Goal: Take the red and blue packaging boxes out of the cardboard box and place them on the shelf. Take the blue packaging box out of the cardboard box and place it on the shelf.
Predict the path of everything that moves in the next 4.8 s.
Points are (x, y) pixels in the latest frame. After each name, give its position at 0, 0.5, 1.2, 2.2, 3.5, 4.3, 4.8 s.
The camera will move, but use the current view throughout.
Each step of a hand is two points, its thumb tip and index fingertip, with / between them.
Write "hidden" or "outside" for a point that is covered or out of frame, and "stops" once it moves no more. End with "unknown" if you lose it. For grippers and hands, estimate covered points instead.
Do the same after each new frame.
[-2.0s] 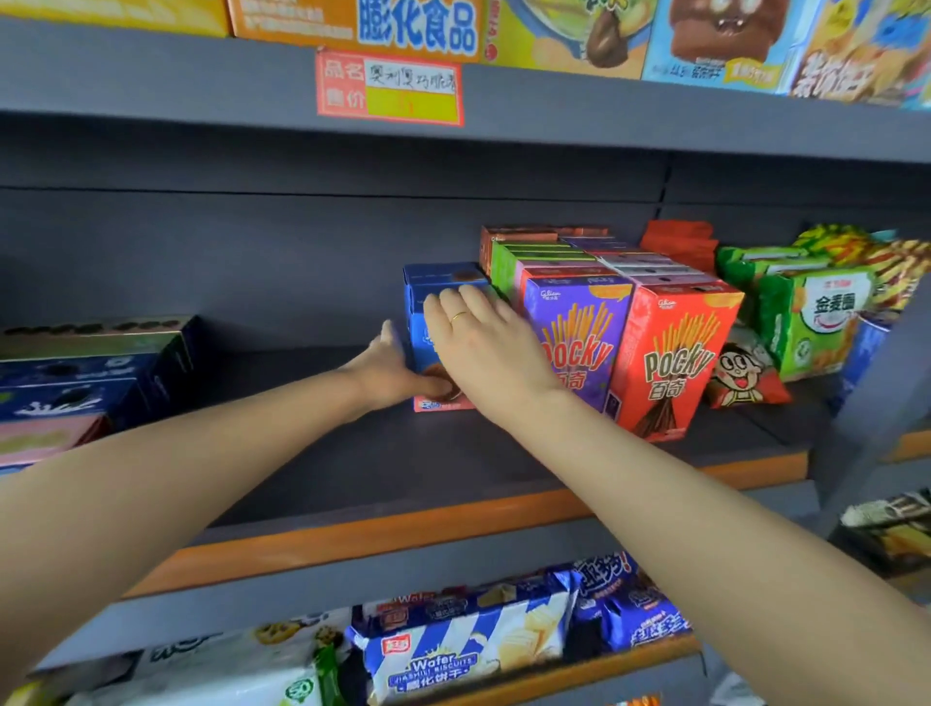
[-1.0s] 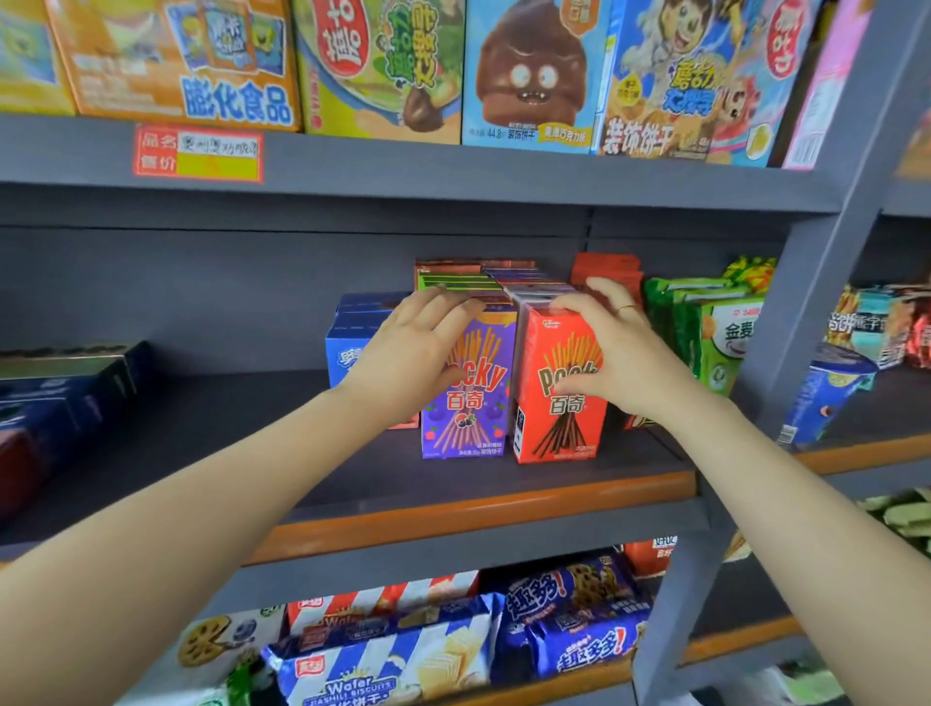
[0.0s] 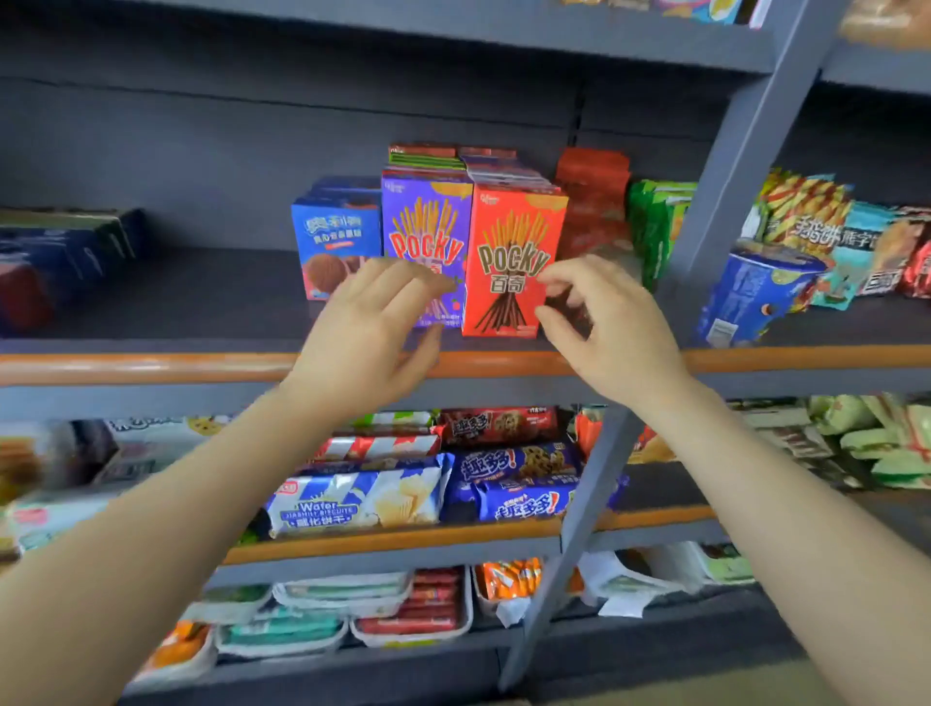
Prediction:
blue and pink Oreo cake box: hidden outside outside outside (394, 704) (281, 269) (306, 276)
blue and pink Oreo cake box: hidden outside outside outside (493, 694) (464, 398) (391, 276)
left hand: (431, 322)/(441, 291) (406, 701)/(418, 679) outside outside outside/(353, 673) (221, 286)/(223, 254) (315, 302)/(321, 274)
right hand: (539, 305)/(537, 276) (505, 680)/(499, 677) outside outside outside/(507, 627) (497, 421)/(499, 313) (415, 282)/(423, 186)

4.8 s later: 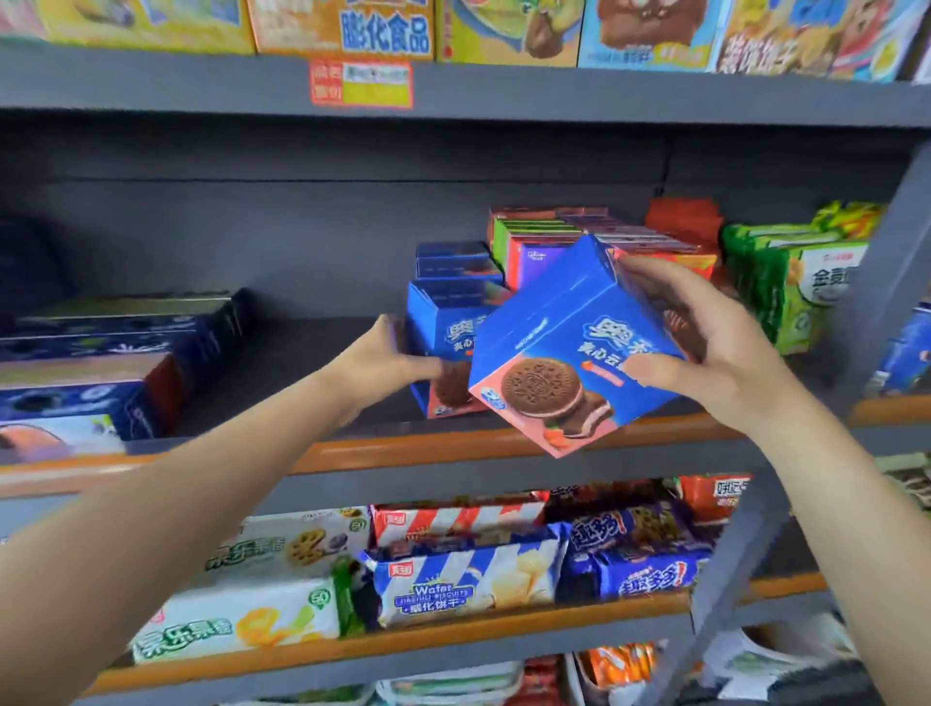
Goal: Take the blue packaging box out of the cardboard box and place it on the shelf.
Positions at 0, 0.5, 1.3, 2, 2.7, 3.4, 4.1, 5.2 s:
purple Pocky box: (538, 263) (538, 263) (538, 263) (538, 263) (559, 314) (548, 318) (552, 320) hidden
red Pocky box: (684, 284) (684, 284) (684, 284) (684, 284) (639, 319) (649, 312) (655, 318) (550, 316)
blue and pink Oreo cake box: (451, 346) (436, 348) (454, 353) (462, 349) (466, 364) (466, 364) (466, 364) (474, 350)
blue and pink Oreo cake box: (576, 349) (525, 312) (417, 209) (456, 210) stops
left hand: (457, 371)/(454, 341) (406, 306)/(396, 246) (407, 237)/(407, 231) (456, 238)/(420, 212) (564, 290)/(540, 223) (571, 305)/(556, 222) (558, 309)/(555, 231) (469, 368)/(467, 280)
right hand: (624, 358)/(615, 258) (562, 326)/(556, 226) (449, 361)/(450, 284) (470, 355)/(444, 288) (605, 267)/(612, 225) (594, 320)/(593, 219) (674, 314)/(673, 252) (559, 367)/(548, 243)

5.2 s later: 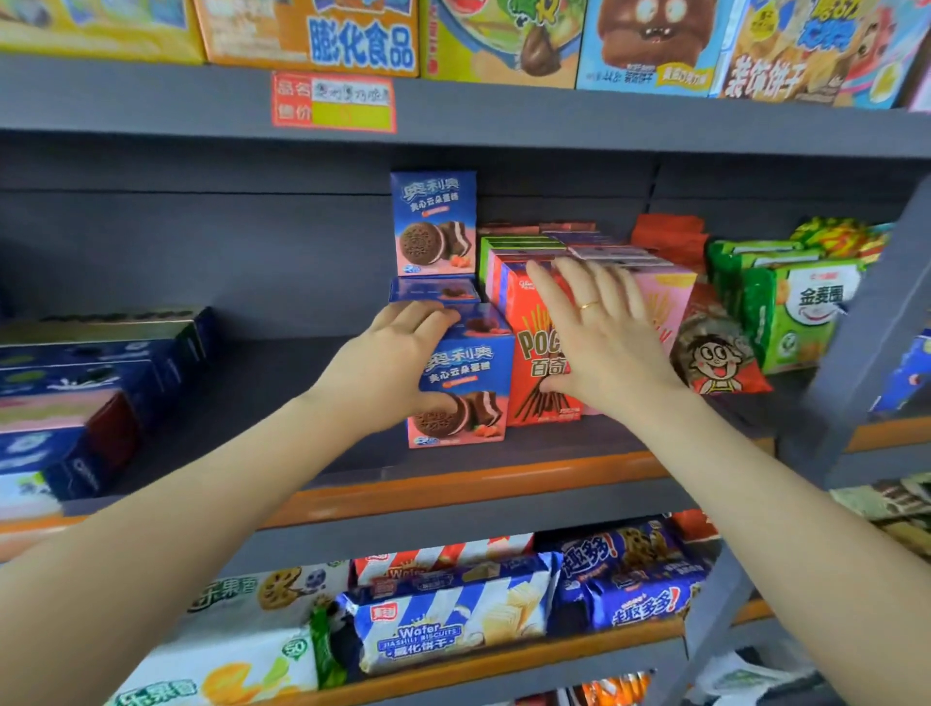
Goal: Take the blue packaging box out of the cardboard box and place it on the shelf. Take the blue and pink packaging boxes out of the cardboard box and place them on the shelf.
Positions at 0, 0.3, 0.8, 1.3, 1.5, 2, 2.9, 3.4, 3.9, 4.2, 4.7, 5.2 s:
red Pocky box: (543, 346) (541, 344) (550, 316) stops
blue and brown Oreo cake box: hidden hidden hidden outside outside outside outside outside outside outside outside (423, 301)
long pink Oreo box with red ends: hidden hidden hidden outside outside outside outside outside outside outside outside (671, 564)
left hand: (456, 401)/(453, 306) (459, 396)/(449, 308) (521, 482)/(527, 445) outside outside outside outside outside outside outside outside/(574, 698) (433, 316)/(426, 287)
right hand: (550, 396)/(539, 267) (545, 390)/(538, 262) (631, 505)/(611, 470) outside outside outside outside outside outside outside outside/(725, 685) (695, 454)/(679, 410)

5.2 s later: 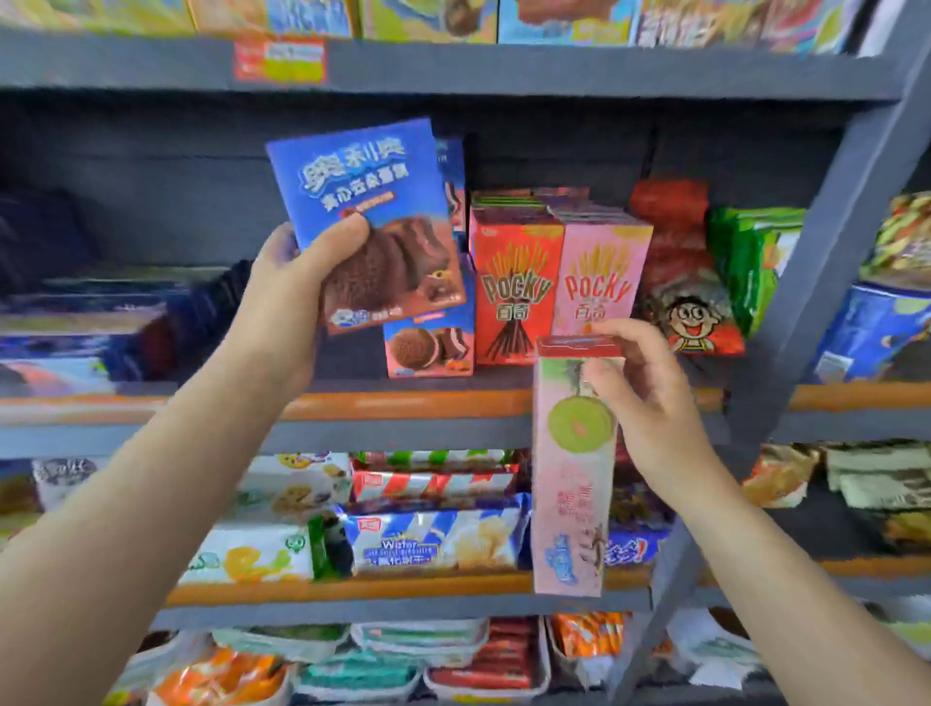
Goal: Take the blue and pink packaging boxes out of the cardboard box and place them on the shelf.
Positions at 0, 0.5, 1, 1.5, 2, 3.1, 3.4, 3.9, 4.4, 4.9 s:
blue and brown Oreo cake box: (367, 226) (417, 200) (435, 192) stops
long pink Oreo box with red ends: (576, 466) (484, 400) (492, 373) (510, 362) (467, 440) (173, 252) (195, 269) (303, 293) (319, 280) (291, 275)
left hand: (366, 233)/(374, 216) (412, 205)/(377, 176) (439, 211)/(414, 186) (421, 358)/(428, 294) (362, 491)/(342, 438) (155, 318)/(169, 246) (176, 271)/(191, 219) (143, 318)/(165, 286) (147, 319)/(178, 290) (146, 310)/(173, 285)
right hand: (585, 361)/(583, 328) (492, 267)/(486, 261) (498, 225)/(492, 251) (613, 245)/(586, 261) (565, 362)/(569, 334) (203, 302)/(230, 288) (221, 289)/(222, 237) (291, 306)/(299, 271) (318, 283)/(307, 258) (275, 291)/(279, 258)

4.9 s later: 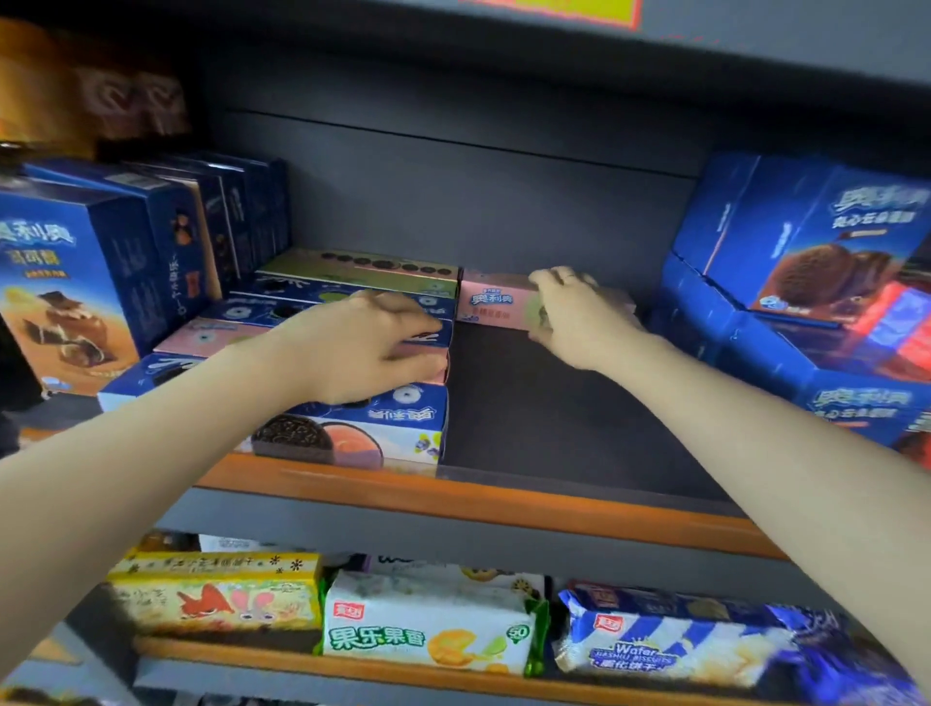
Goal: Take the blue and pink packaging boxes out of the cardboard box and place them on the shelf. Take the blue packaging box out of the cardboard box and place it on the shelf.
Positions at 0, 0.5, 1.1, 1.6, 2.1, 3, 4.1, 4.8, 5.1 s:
blue and pink Oreo cake box: (841, 400) (812, 415) (810, 414) (829, 418) (846, 417) stops
left hand: (447, 357)/(447, 315) (659, 421)/(666, 367) (696, 412)/(710, 343) (695, 358)/(700, 285) outside outside outside outside outside
right hand: (532, 329)/(535, 285) (824, 451)/(828, 338) (827, 431)/(830, 333) (868, 444)/(893, 351) outside outside outside outside outside

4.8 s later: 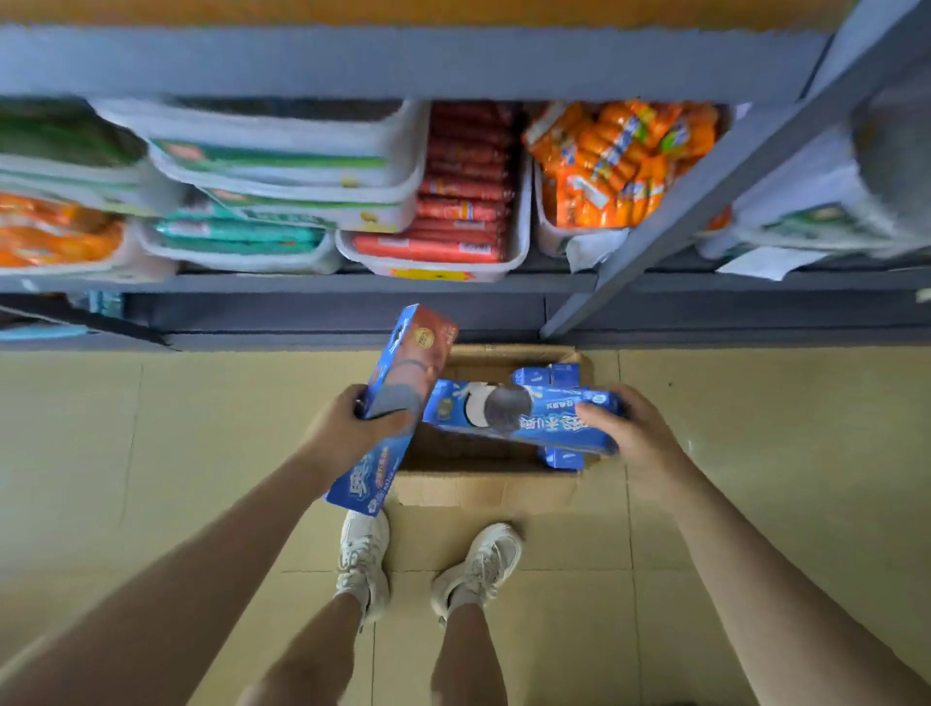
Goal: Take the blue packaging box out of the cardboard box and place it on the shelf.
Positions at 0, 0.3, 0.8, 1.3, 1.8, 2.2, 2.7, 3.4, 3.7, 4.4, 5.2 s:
long blue and brown Oreo box: (393, 409) (245, 366) hidden hidden hidden hidden hidden hidden hidden hidden hidden
long blue Oreo box: (521, 413) (558, 381) hidden hidden hidden hidden hidden hidden hidden hidden hidden
left hand: (414, 416)/(389, 407) (280, 378)/(277, 343) unknown
right hand: (574, 409)/(580, 407) (735, 299)/(738, 245) unknown

